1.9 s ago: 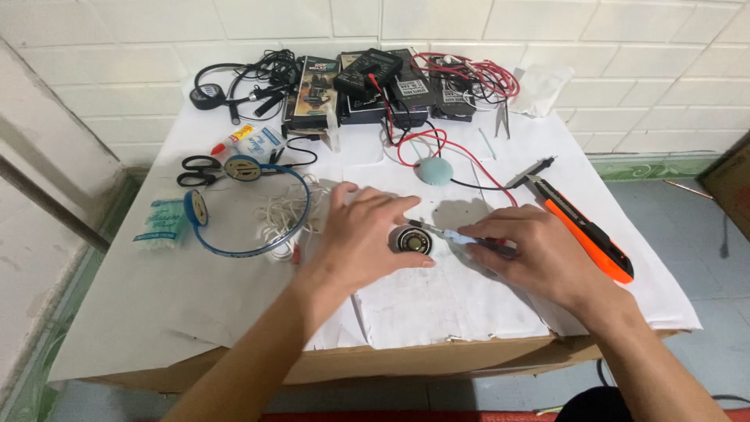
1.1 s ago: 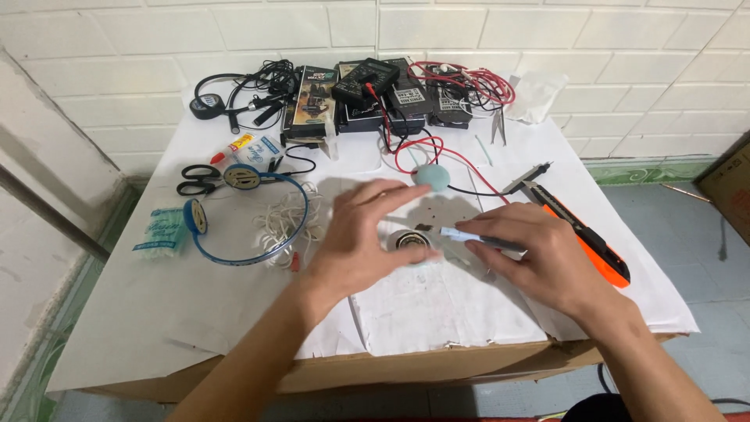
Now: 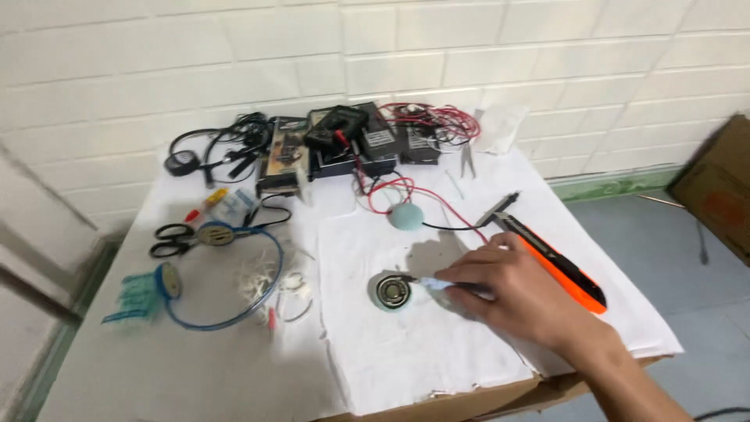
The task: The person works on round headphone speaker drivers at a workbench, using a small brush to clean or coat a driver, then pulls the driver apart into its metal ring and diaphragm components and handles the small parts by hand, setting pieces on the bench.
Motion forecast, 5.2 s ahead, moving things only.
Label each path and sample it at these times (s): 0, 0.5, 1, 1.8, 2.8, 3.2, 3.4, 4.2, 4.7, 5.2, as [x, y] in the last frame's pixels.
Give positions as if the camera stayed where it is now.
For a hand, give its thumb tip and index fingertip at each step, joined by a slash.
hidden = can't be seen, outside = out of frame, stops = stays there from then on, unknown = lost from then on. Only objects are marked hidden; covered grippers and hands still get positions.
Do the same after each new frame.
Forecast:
small brush with light blue handle: [445, 285] [455, 273] [454, 265] [459, 276] [461, 270] [462, 276] stops
round speaker driver in teal shell: [393, 292] [393, 292] [393, 292] [404, 277] stops
right hand: [449, 299]/[440, 286] [468, 290]/[454, 274] [464, 283]/[449, 263] [467, 294]/[452, 275] [477, 288]/[457, 268] [476, 296]/[456, 275] [479, 296]/[460, 274] [481, 300]/[464, 274] stops

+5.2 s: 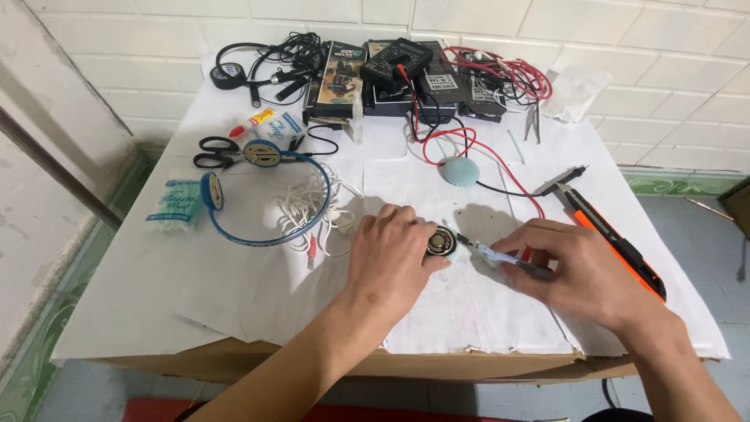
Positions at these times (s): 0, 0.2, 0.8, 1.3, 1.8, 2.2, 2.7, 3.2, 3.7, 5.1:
left hand: [441, 261]/[428, 235] [443, 260]/[428, 234] [441, 261]/[430, 239] [444, 266]/[436, 235] [446, 265]/[433, 231] [441, 266]/[429, 231] [441, 264]/[429, 232] [443, 264]/[430, 231] [448, 265]/[433, 235] [460, 260]/[462, 254]
right hand: [512, 283]/[498, 255] [513, 282]/[500, 258] [513, 284]/[500, 260] [511, 287]/[495, 260] [505, 287]/[488, 268] [506, 281]/[492, 264] [507, 282]/[489, 266] [512, 283]/[498, 266] [526, 274]/[512, 260] [501, 285]/[483, 252]

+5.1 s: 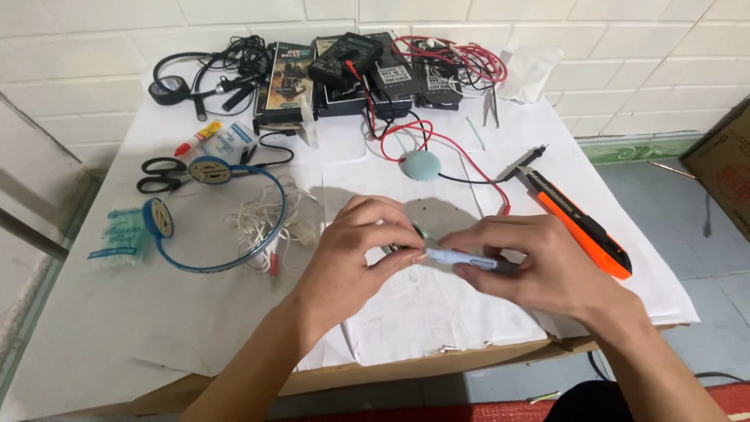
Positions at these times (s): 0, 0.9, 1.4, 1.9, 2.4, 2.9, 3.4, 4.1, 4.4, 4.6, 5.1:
small brush with light blue handle: [459, 259] [455, 245] [455, 237] [449, 239] [462, 239] [468, 225] [462, 229] [457, 233] [455, 240] [454, 245] [449, 233]
left hand: [421, 260]/[422, 253] [414, 268]/[396, 231] [411, 265]/[397, 231] [411, 265]/[395, 230] [414, 265]/[401, 231] stops
right hand: [465, 279]/[443, 248] [458, 264]/[437, 237] [457, 258]/[443, 229] [458, 256]/[442, 235] [468, 254]/[453, 235] [482, 239]/[469, 219] [474, 243]/[457, 224] [467, 243]/[448, 228] [458, 250]/[439, 234] [458, 255]/[439, 244] [455, 247]/[434, 227]

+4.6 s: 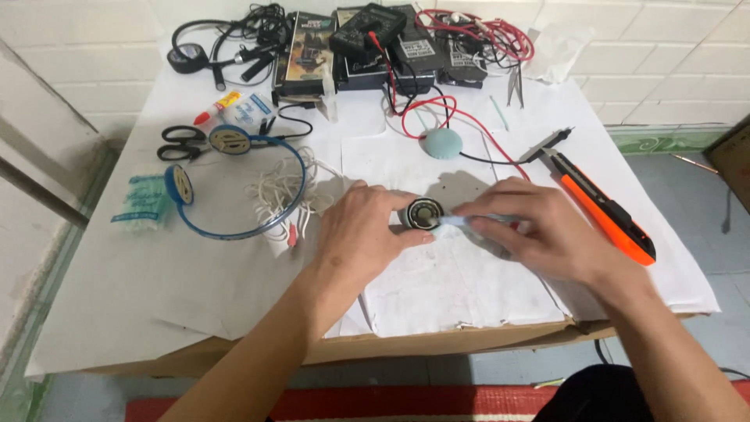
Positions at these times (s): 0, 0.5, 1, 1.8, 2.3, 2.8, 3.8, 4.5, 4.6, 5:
small brush with light blue handle: [473, 220] [469, 208] [483, 204] [503, 207] [488, 207] [496, 208] [487, 235] [469, 247] [473, 230] [476, 251]
left hand: [424, 240]/[419, 205] [427, 239]/[420, 205] [429, 239]/[418, 201] [434, 239]/[419, 174] [444, 217]/[445, 207] [434, 236]/[421, 198] [386, 184]/[387, 178] [421, 238]/[409, 211] [421, 241]/[408, 211] [422, 242]/[405, 205]
right hand: [476, 231]/[457, 219] [474, 223]/[453, 202] [493, 214]/[475, 200] [511, 217]/[493, 204] [494, 222]/[475, 203] [499, 223]/[478, 205] [492, 247]/[483, 220] [470, 261]/[452, 240] [478, 248]/[463, 224] [482, 268]/[465, 248]

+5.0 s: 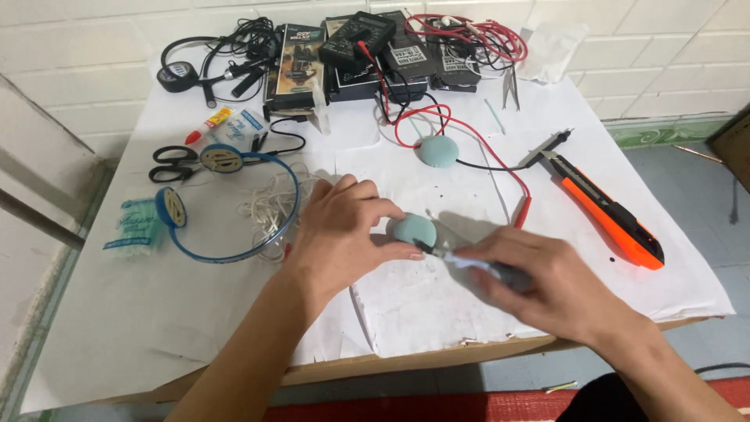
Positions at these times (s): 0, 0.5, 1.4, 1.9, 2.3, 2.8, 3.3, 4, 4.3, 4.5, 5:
small brush with light blue handle: [471, 265] [471, 266] [471, 228] [463, 244] [462, 233] [469, 232] [470, 235] [470, 236] [464, 233] [454, 246] [456, 235]
left hand: [416, 257]/[398, 219] [396, 252]/[402, 223] [420, 261]/[399, 201] [411, 255]/[403, 215] [416, 260]/[404, 218] [422, 241]/[422, 213] [425, 247]/[427, 223] [422, 240]/[421, 229] [428, 267]/[415, 213] [417, 255]/[408, 216] [420, 257]/[410, 215]
right hand: [478, 283]/[460, 262] [478, 282]/[453, 259] [473, 240]/[461, 224] [474, 253]/[456, 238] [461, 243]/[448, 227] [476, 246]/[463, 225] [477, 252]/[467, 228] [478, 251]/[468, 230] [472, 249]/[461, 230] [463, 258]/[447, 240] [459, 240]/[447, 226]

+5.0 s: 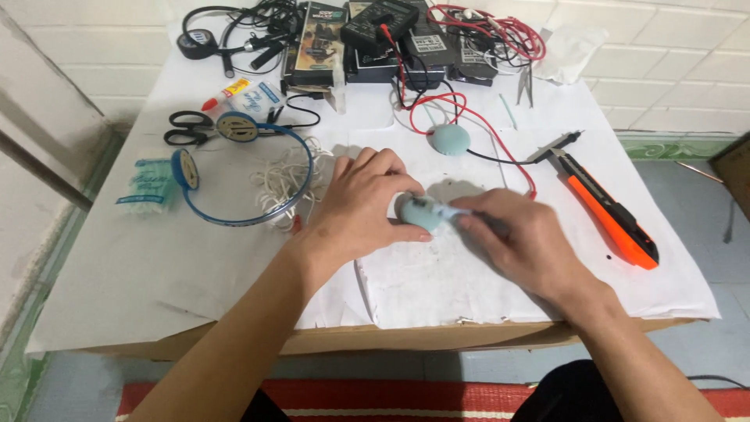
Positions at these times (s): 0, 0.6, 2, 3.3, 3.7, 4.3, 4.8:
small brush with light blue handle: [462, 217] [480, 217] [498, 206] [499, 197] [495, 203] [471, 207] [471, 195]
round speaker driver in teal shell: [421, 213] [414, 210] [444, 151] [448, 157] [439, 158] [418, 160] [415, 160]
left hand: [424, 237]/[417, 196] [427, 242]/[429, 179] [423, 151]/[436, 117] [425, 153]/[451, 116] [436, 166]/[440, 117] [421, 167]/[420, 136] [416, 170]/[417, 135]
right hand: [464, 222]/[453, 207] [488, 231]/[475, 214] [486, 220]/[485, 187] [489, 215]/[499, 175] [485, 214]/[490, 180] [470, 231]/[471, 191] [467, 224]/[470, 180]

